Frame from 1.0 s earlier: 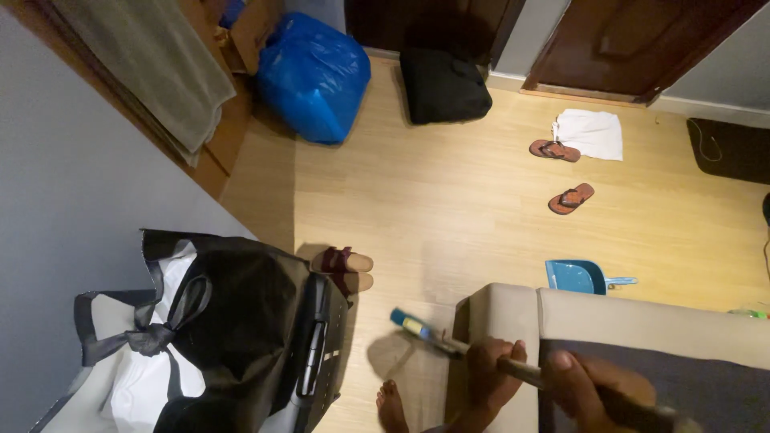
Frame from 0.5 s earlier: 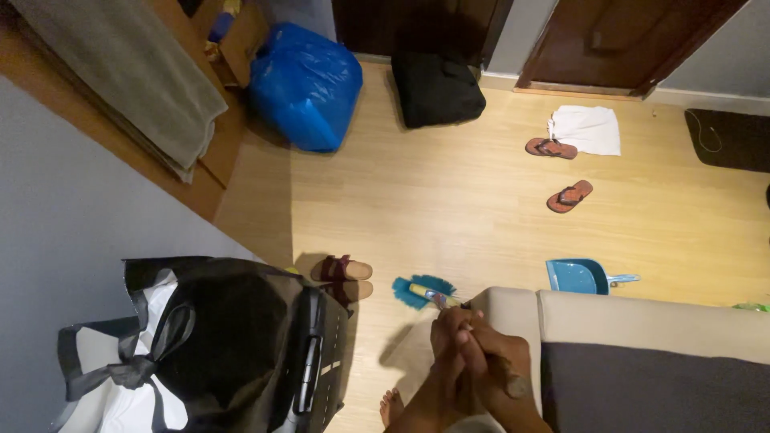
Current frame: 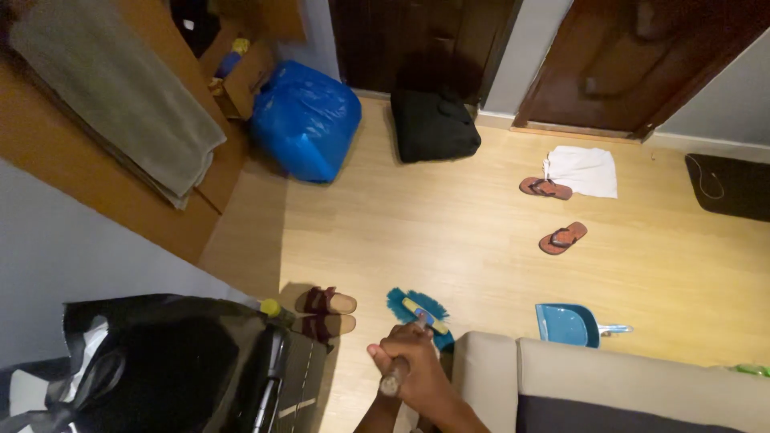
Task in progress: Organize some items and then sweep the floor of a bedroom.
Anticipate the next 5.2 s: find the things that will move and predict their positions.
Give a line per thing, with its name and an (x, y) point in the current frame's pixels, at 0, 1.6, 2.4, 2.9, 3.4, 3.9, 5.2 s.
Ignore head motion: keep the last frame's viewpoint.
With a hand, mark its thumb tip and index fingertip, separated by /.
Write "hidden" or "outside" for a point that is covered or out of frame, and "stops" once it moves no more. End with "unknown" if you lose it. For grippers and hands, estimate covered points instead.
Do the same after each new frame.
broom with blue and yellow head: (419, 325) (504, 277) (573, 260) (594, 313) (627, 274) (648, 314) (587, 338)
right hand: (368, 355)/(388, 370) (421, 354)/(446, 364) (576, 328)/(608, 337) (573, 381)/(582, 386) (619, 332)/(615, 338) (674, 416)/(661, 403) unknown

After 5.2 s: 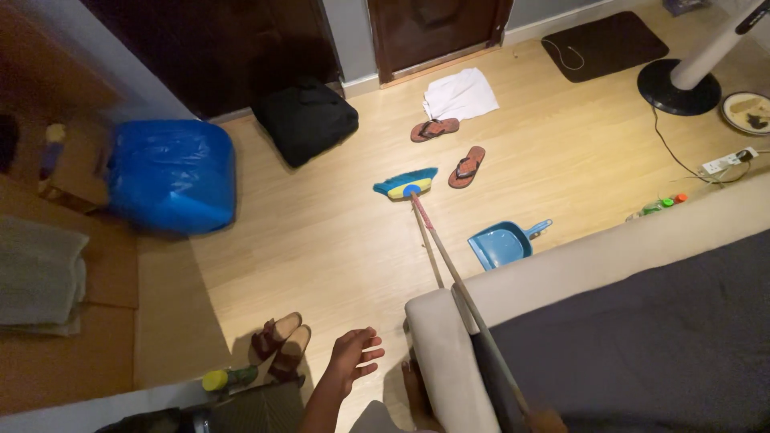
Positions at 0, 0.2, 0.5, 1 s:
broom with blue and yellow head: (457, 271) (455, 275) (450, 289) (450, 289)
left hand: (370, 331)/(374, 334) (369, 334)/(372, 338) (398, 315)/(402, 319) (381, 318)/(387, 321)

